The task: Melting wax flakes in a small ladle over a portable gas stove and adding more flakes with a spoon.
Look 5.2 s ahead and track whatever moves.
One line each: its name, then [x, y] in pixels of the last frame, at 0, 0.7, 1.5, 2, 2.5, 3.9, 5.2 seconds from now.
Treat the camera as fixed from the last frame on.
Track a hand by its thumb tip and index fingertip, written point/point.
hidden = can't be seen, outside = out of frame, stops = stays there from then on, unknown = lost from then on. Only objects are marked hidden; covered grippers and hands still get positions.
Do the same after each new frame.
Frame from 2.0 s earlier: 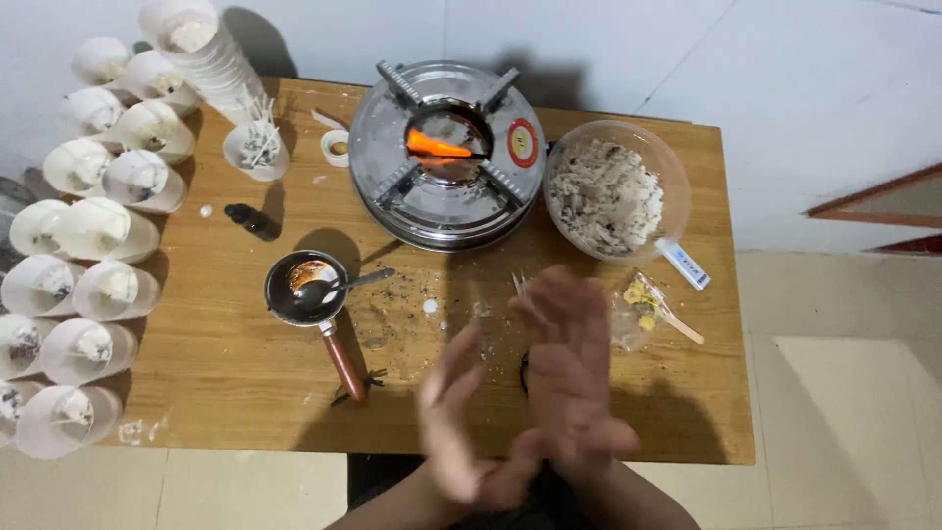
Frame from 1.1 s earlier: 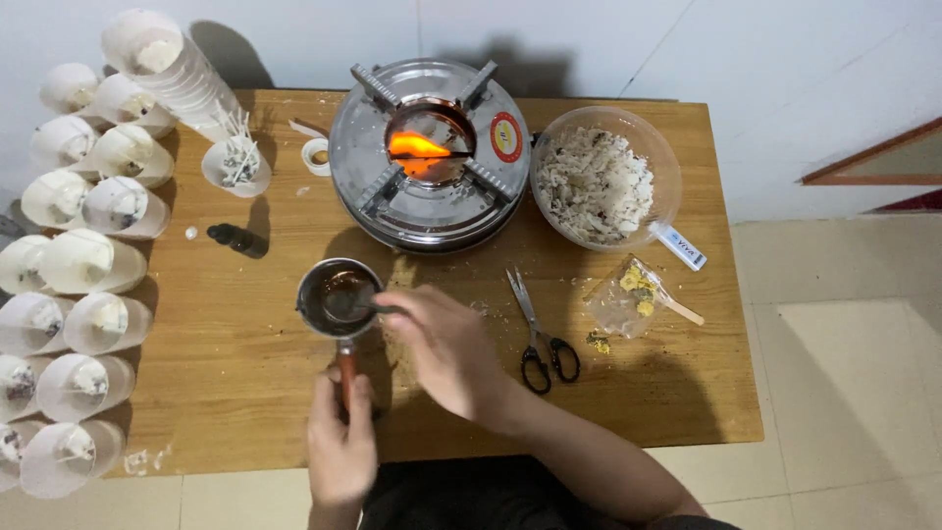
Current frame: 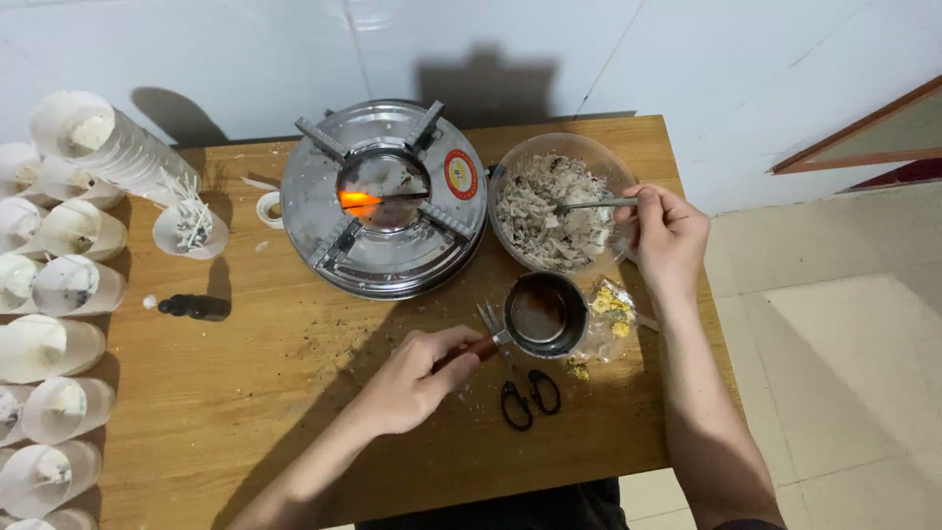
small metal ladle with wooden handle: [540, 318] [517, 304] [509, 298] [511, 300] [510, 300] [521, 313] [515, 309]
metal spoon: [592, 205] [586, 216] [606, 207] [594, 208] [583, 215] [573, 231] [601, 226]
left hand: [476, 355]/[489, 362] [455, 355]/[481, 351] [448, 348]/[474, 351] [450, 352]/[475, 353] [450, 350]/[476, 348] [453, 364]/[484, 360] [452, 365]/[485, 354]
right hand: [646, 189]/[622, 196] [638, 197]/[616, 206] [685, 192]/[658, 197] [661, 196]/[637, 200] [629, 205]/[609, 207] [621, 219]/[605, 216] [651, 207]/[633, 211]

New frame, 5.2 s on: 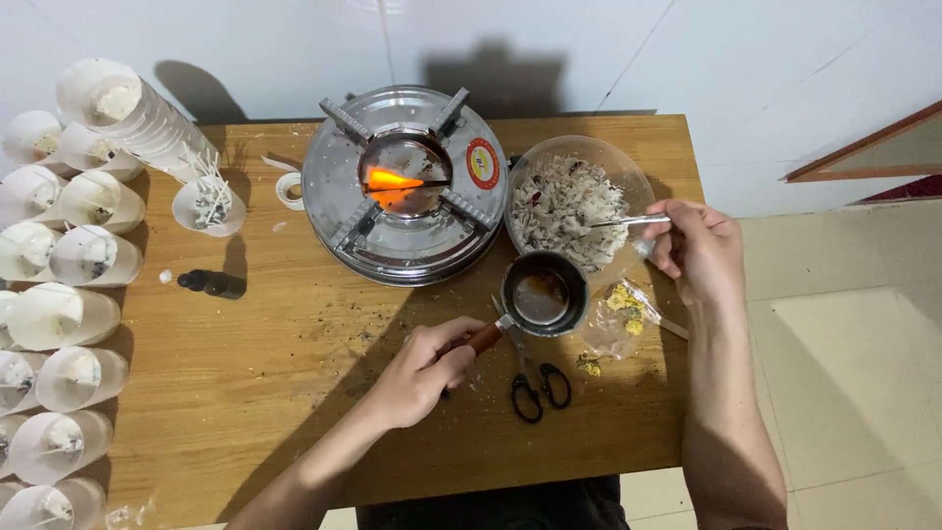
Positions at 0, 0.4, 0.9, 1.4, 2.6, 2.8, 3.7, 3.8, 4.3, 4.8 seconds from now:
small metal ladle with wooden handle: [540, 297] [538, 293] [534, 289] [533, 290] [344, 349] [335, 348] [279, 350] [276, 352] [284, 351] [287, 355]
metal spoon: [624, 221] [637, 230] [578, 273] [574, 290] [246, 432] stops
black-capped glass dropper: [193, 280] [193, 280] [193, 280] [193, 280] [193, 280] [190, 293] [224, 291] [239, 298] [255, 296] [242, 309]
left hand: [472, 351]/[503, 343] [471, 343]/[498, 338] [470, 343]/[494, 332] [469, 345]/[490, 333] [311, 425]/[333, 402] [308, 423]/[332, 405] [267, 435]/[290, 412] [264, 438]/[288, 411] [271, 440]/[294, 411] [270, 447]/[297, 416]
right hand: [674, 205]/[655, 208] [706, 207]/[682, 221] [641, 281]/[620, 286] [618, 285]/[603, 293] [201, 316]/[208, 311] [150, 302]/[144, 280] [183, 299]/[201, 288] [203, 306]/[223, 294] [225, 301]/[243, 292] [214, 313]/[229, 306]

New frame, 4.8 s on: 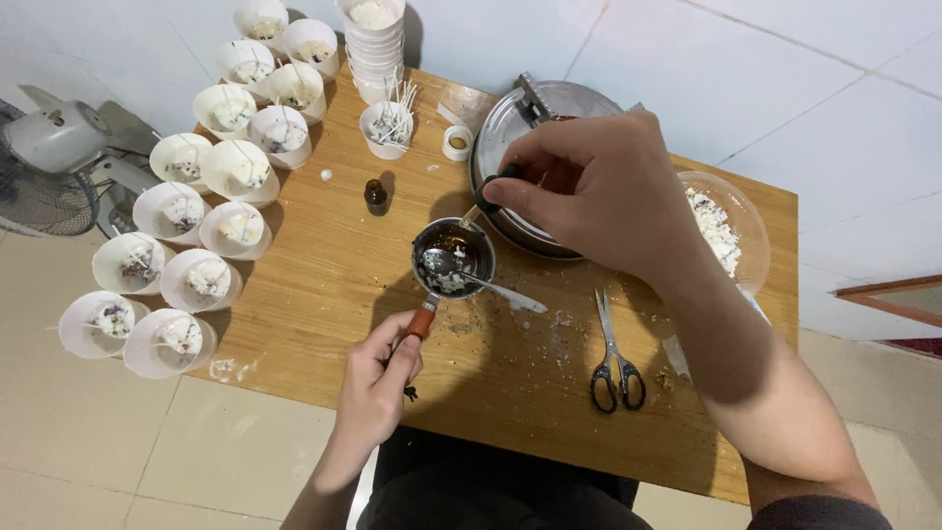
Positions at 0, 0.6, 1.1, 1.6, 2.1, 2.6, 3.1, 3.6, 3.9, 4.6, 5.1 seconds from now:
small metal ladle with wooden handle: [449, 264] [454, 267] [450, 279] [447, 283] [451, 265] [575, 76] [592, 100] [580, 141] [575, 141] [581, 140] [570, 134]
metal spoon: [483, 283] [483, 283] [483, 283] [483, 283] [498, 284] [659, 92] [687, 99] [672, 107] [664, 103] [670, 100] [680, 108]
black-capped glass dropper: [489, 197] [500, 204] [425, 155] [382, 161] [378, 174] stops
left hand: [414, 336]/[435, 321] [422, 340]/[441, 327] [421, 347]/[441, 342] [419, 350]/[437, 341] [419, 338]/[441, 323] [530, 154]/[545, 157] [544, 177]/[561, 181] [541, 208]/[553, 211] [539, 210]/[549, 213] [544, 209]/[556, 211] [534, 203]/[547, 206]
right hand: [489, 187]/[505, 185] [500, 200]/[515, 194] [415, 144]/[460, 167] [370, 157]/[385, 166] [479, 194]/[476, 190] [714, 123]/[686, 113] [669, 131]/[670, 117] [671, 127]/[650, 129] [683, 119]/[660, 123] [664, 128]/[644, 136] [672, 131]/[653, 138]

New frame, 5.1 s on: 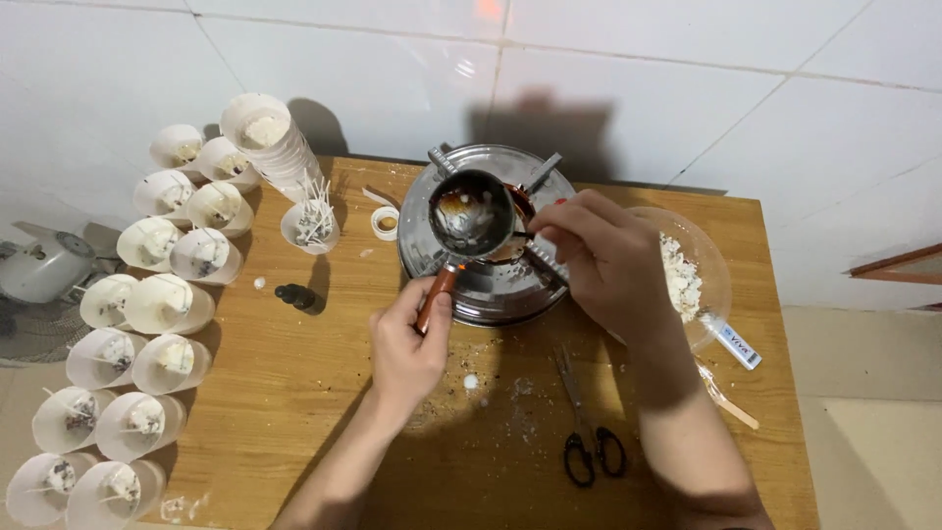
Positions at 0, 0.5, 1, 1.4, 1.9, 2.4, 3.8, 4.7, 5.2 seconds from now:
metal spoon: [506, 231] [514, 230] [506, 232] [497, 226] [485, 233] [486, 236] [484, 232] [486, 234] [496, 230]
right hand: [544, 221]/[530, 227] [545, 218]/[535, 227] [538, 226]/[524, 231] [530, 231]/[519, 241] [518, 237]/[497, 247] [524, 233]/[503, 238] [526, 236]/[498, 239] [526, 240]/[509, 249] [520, 242]/[508, 245]

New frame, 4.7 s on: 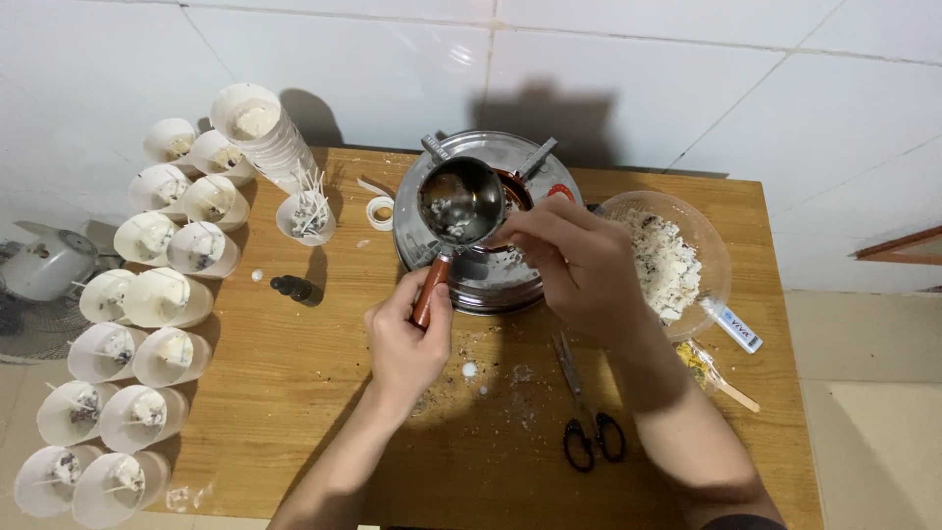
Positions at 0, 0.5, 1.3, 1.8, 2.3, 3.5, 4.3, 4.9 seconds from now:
small metal ladle with wooden handle: [458, 208] [461, 210] [455, 208] [464, 211] [479, 218] stops
metal spoon: [477, 219] [487, 215] [493, 220] [497, 221] [503, 214] [518, 220] stops
right hand: [515, 224]/[499, 234] [510, 226]/[498, 230] [536, 229]/[519, 239] [533, 223]/[515, 229] [533, 210]/[520, 230] [563, 192]/[547, 231] [571, 188]/[542, 231] [555, 199]/[538, 235]

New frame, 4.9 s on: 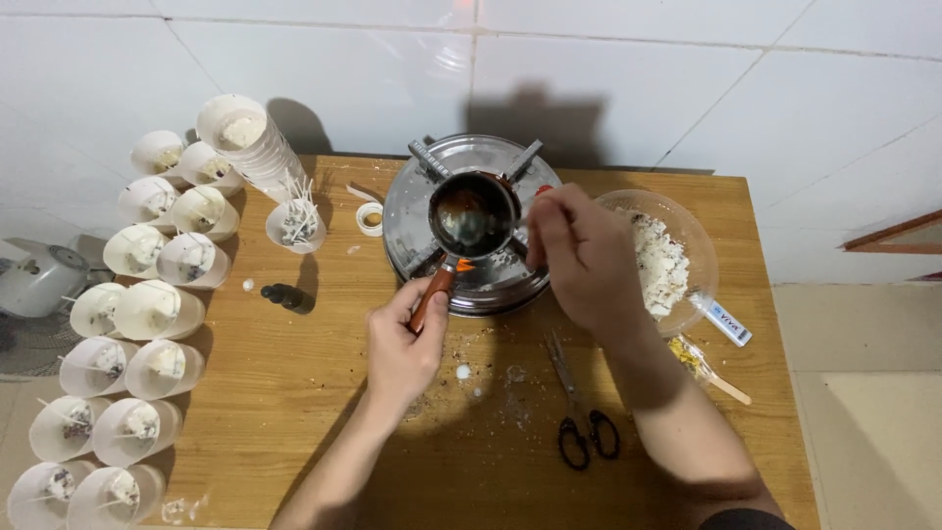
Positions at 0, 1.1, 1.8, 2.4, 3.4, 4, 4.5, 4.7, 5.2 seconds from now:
small metal ladle with wooden handle: [469, 221] [472, 222] [460, 219] [451, 223] [445, 216] [448, 216] [449, 217] [454, 219] [458, 220]
metal spoon: [500, 222] [493, 236] [493, 223] [479, 227] [474, 225] [475, 220] [476, 222] [481, 222] [470, 235]
right hand: [540, 200]/[525, 236] [530, 228]/[515, 258] [535, 215]/[518, 215] [529, 223]/[503, 250] [516, 231]/[488, 234] [537, 204]/[508, 228] [524, 234]/[495, 242] [520, 240]/[501, 250] [491, 257]/[483, 279]

